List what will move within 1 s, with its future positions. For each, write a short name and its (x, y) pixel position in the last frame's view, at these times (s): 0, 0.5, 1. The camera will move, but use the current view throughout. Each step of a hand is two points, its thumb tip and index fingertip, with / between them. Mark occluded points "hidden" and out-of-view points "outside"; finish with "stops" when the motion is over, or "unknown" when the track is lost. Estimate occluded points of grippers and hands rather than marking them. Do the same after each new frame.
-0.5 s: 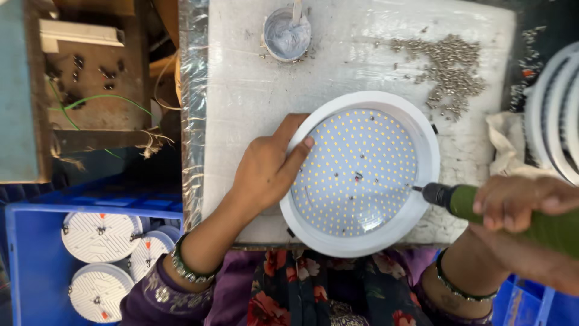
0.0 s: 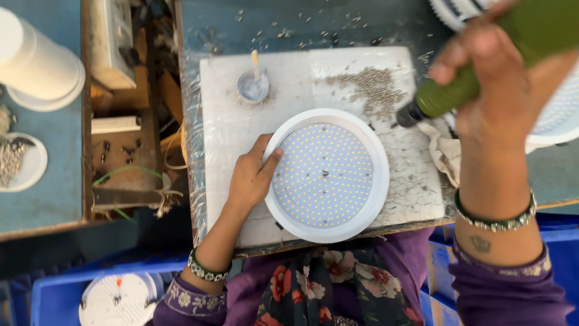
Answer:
green electric screwdriver: (484, 65) outside outside
right hand: (484, 47)/(492, 36) outside (492, 72)/(510, 56)

